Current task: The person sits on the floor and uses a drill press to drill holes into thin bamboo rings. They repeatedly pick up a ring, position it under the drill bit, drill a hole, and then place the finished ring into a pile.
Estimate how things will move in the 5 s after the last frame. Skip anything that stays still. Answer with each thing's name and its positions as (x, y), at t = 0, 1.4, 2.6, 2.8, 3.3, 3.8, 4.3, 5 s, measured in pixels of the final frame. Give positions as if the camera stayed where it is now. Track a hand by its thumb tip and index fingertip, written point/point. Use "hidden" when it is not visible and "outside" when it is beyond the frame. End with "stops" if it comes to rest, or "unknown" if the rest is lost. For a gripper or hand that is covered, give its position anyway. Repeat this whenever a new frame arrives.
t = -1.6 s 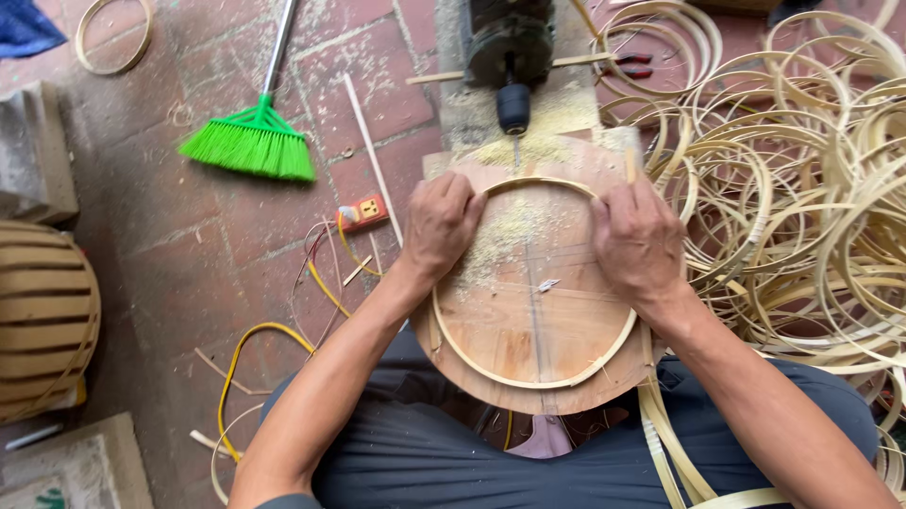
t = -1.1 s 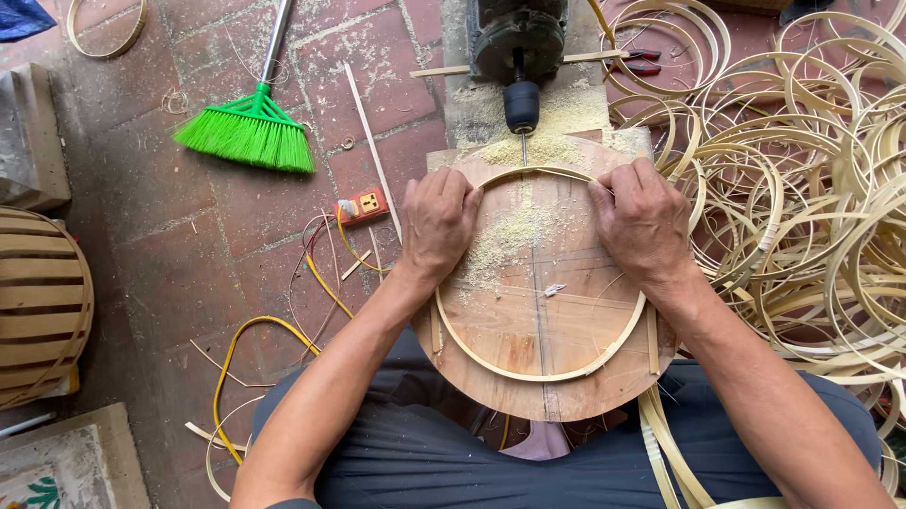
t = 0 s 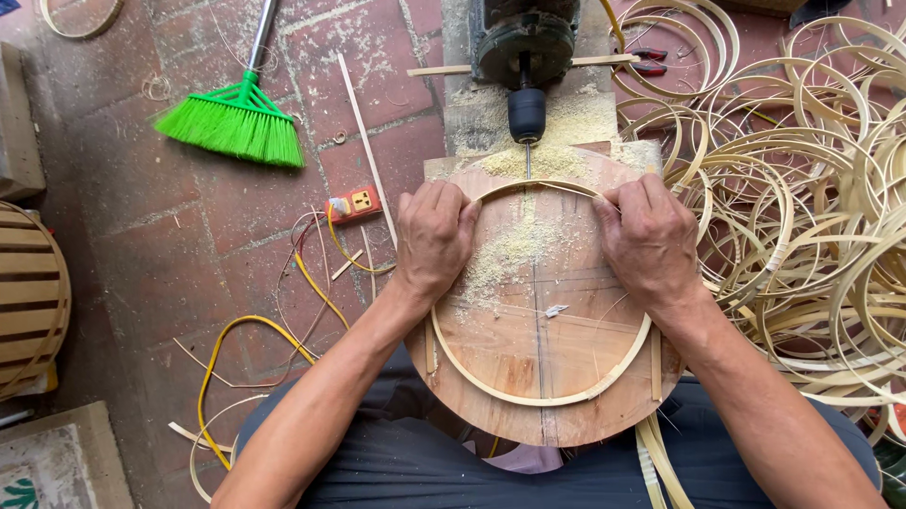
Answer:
thin bamboo ring: (539, 291) (547, 283) (540, 285) (540, 288) (537, 286) (547, 313) (649, 321) (628, 329)
left hand: (475, 205)/(462, 210) (486, 207)/(467, 211) (477, 207)/(460, 213) (475, 208)/(460, 215) (472, 201)/(457, 206) (482, 250)/(466, 252) (417, 277)/(432, 272) (464, 356)/(479, 344)
right hand: (594, 202)/(612, 204) (623, 234)/(630, 226) (608, 218)/(628, 219) (607, 217)/(628, 220) (602, 207)/(624, 211) (629, 272)/(639, 280) (862, 369)/(868, 378) outside

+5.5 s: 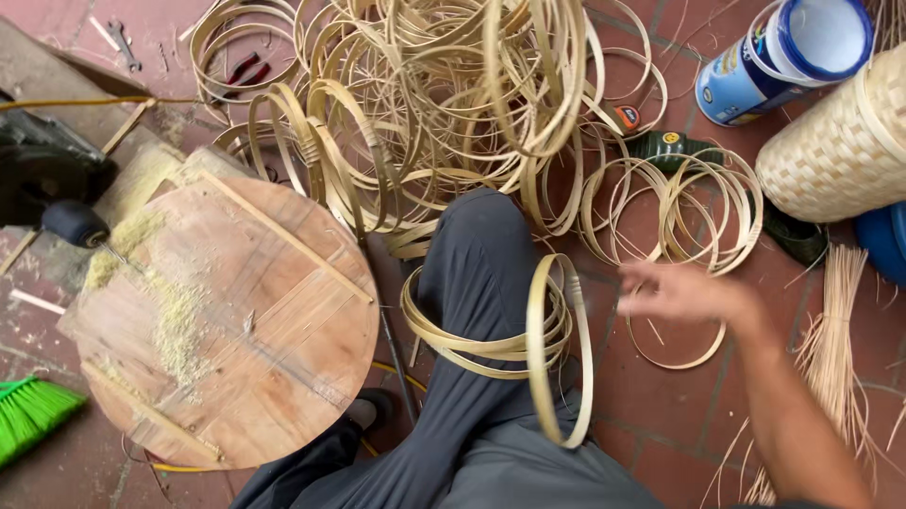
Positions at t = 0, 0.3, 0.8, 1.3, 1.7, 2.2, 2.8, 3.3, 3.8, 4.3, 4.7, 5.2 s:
thin bamboo ring: (559, 351) (559, 351) (573, 298) (82, 460) (243, 363) (275, 349) (251, 342) (253, 365) (218, 342) (289, 357) (281, 359) (293, 354)
left hand: (220, 371)/(242, 365) (177, 495)/(201, 479) (217, 502)/(235, 483) (71, 418)/(63, 395) (196, 323)/(177, 318) (236, 275)/(225, 298) (205, 292)/(201, 283) (198, 301)/(189, 281) (146, 301)/(162, 275) (218, 299)/(210, 288) (239, 282)/(225, 292) (244, 276)/(234, 288)
right hand: (622, 306)/(620, 265) (610, 324)/(601, 303) (659, 276)/(656, 268) (385, 355)/(348, 360) (290, 224)/(269, 184) (288, 221)/(315, 214) (282, 215)/(290, 205) (273, 228)/(237, 211) (307, 195)/(293, 173) (252, 259)/(263, 234) (240, 272)/(251, 252) (244, 267)/(255, 248)

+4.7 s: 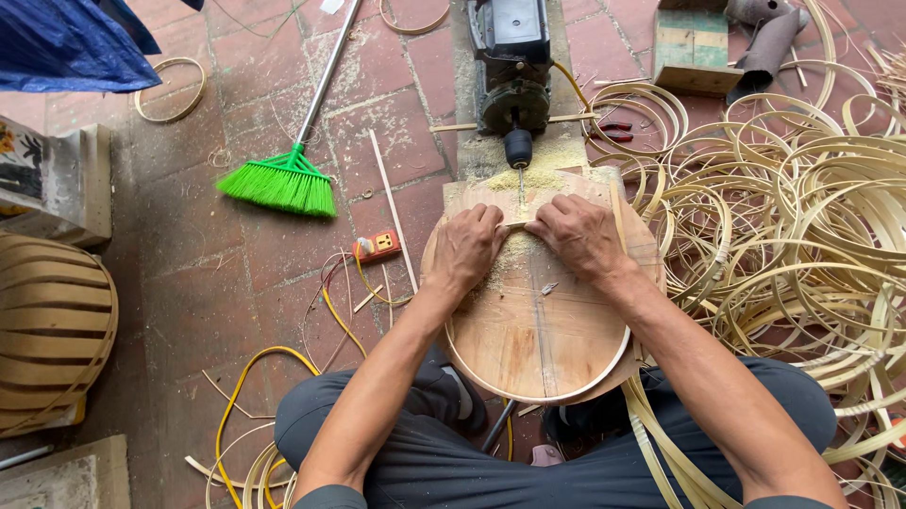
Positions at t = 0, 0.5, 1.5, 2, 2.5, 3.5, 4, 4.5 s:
thin bamboo ring: (537, 311) (542, 316) (539, 280) (531, 282) (528, 281) (534, 293) (531, 279) (531, 271)
left hand: (507, 230)/(493, 227) (507, 228)/(494, 229) (484, 209)/(481, 202) (502, 197)/(491, 193) (497, 196)/(485, 194) (497, 206)/(485, 207) (496, 197)/(482, 194) (491, 190)/(475, 189)
right hand: (525, 228)/(544, 223) (524, 226)/(543, 221) (604, 226)/(607, 220) (545, 199)/(557, 198) (542, 196)/(555, 198) (562, 222)/(577, 198) (574, 211)/(584, 188) (569, 195)/(578, 187)

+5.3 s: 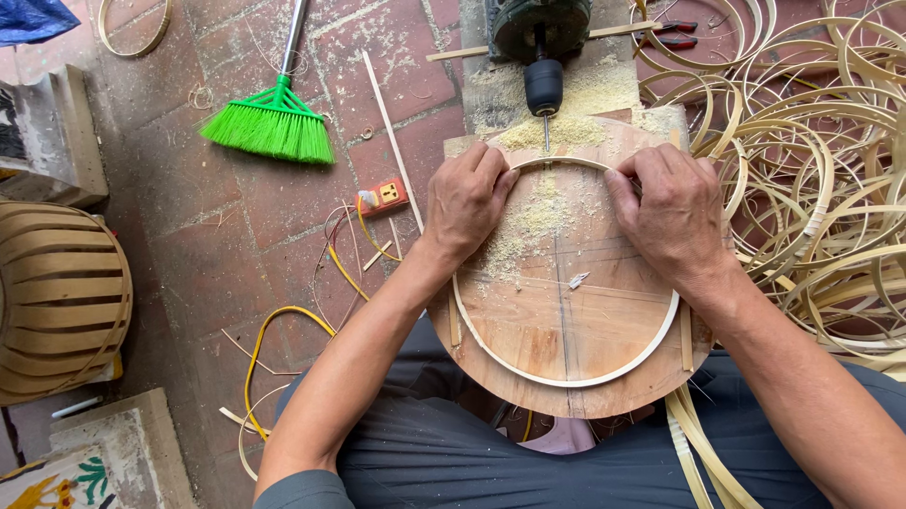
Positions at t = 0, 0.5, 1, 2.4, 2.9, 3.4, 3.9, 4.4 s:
thin bamboo ring: (565, 271) (562, 272) (555, 273) (566, 309) (560, 271) stops
left hand: (516, 173)/(496, 174) (511, 173)/(492, 177) (503, 173)/(485, 179) (514, 201)/(499, 195) (506, 184)/(485, 185) (511, 176)/(492, 176) (511, 176)/(490, 180) (504, 177)/(484, 184)
right hand: (607, 177)/(626, 181) (599, 176)/(620, 178) (593, 172)/(613, 176) (602, 226)/(622, 179) (627, 187)/(640, 187) (615, 178)/(633, 178) (615, 177)/(633, 180) (606, 178)/(622, 182)

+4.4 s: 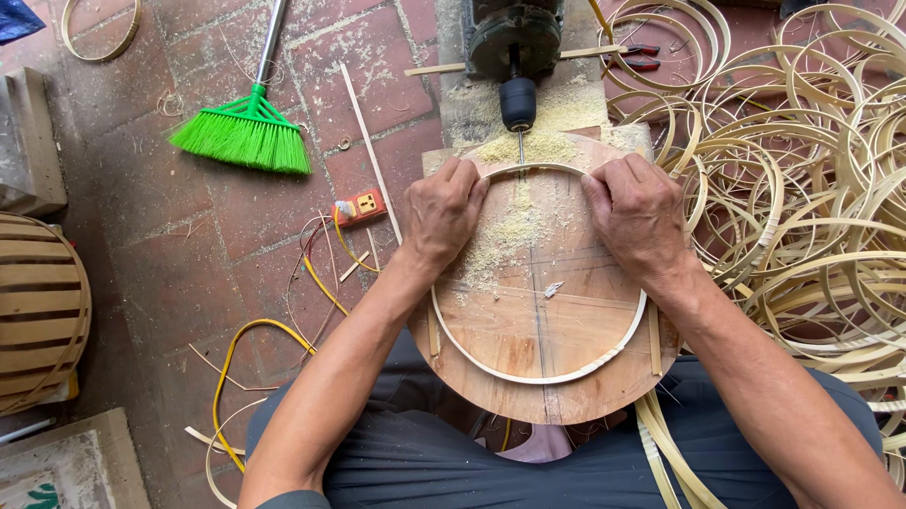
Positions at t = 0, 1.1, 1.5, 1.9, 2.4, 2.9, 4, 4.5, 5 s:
thin bamboo ring: (538, 273) (558, 291) (549, 271) (543, 274) (537, 275) (535, 276) (542, 286) (526, 302) (811, 211)
left hand: (488, 176)/(469, 182) (496, 204)/(471, 193) (485, 190)/(467, 188) (486, 183)/(466, 185) (480, 187)/(461, 191) (471, 186)/(454, 198) (482, 196)/(466, 203) (482, 209)/(463, 215) outside/(703, 499)
right hand: (585, 180)/(600, 185) (627, 227)/(640, 204) (614, 190)/(621, 192) (602, 190)/(618, 194) (593, 184)/(611, 188) (584, 184)/(603, 189) (597, 199)/(613, 207) (593, 224)/(606, 233) outside

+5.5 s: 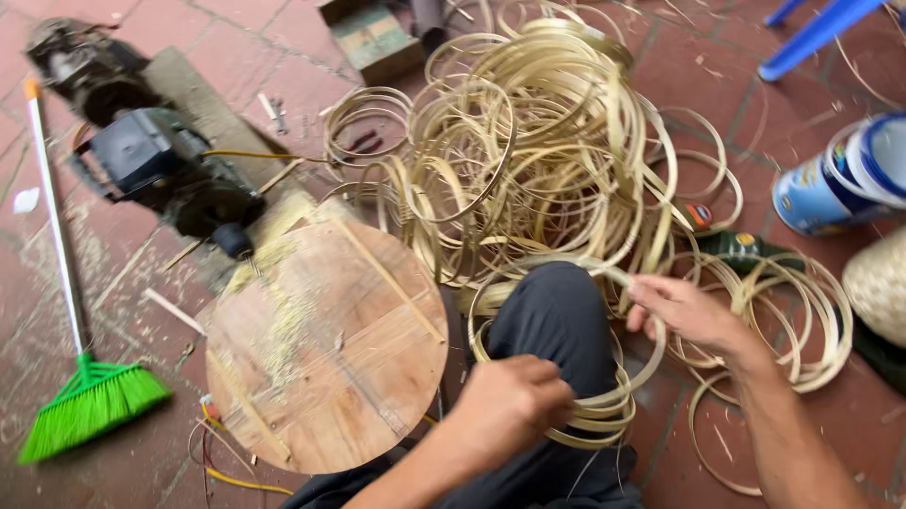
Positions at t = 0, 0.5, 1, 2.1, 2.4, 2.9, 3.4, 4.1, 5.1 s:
thin bamboo ring: (569, 332) (493, 333) (410, 317) (379, 342) (367, 333) (360, 336) (351, 332) (350, 333) (358, 336)
left hand: (566, 419)/(559, 409) (324, 342)/(326, 305) (314, 337)/(312, 306) (275, 337)/(263, 331) (295, 312)/(280, 316) (293, 302)/(276, 304) (281, 290)/(264, 299) (278, 289)/(261, 300) (280, 301)/(261, 300)
right hand: (638, 294)/(623, 299) (506, 234)/(479, 209) (425, 223)/(413, 183) (393, 248)/(392, 231) (381, 256)/(387, 246) (317, 269)/(315, 249) (311, 257)/(322, 248) (310, 258)/(322, 249) (318, 252)/(319, 245)

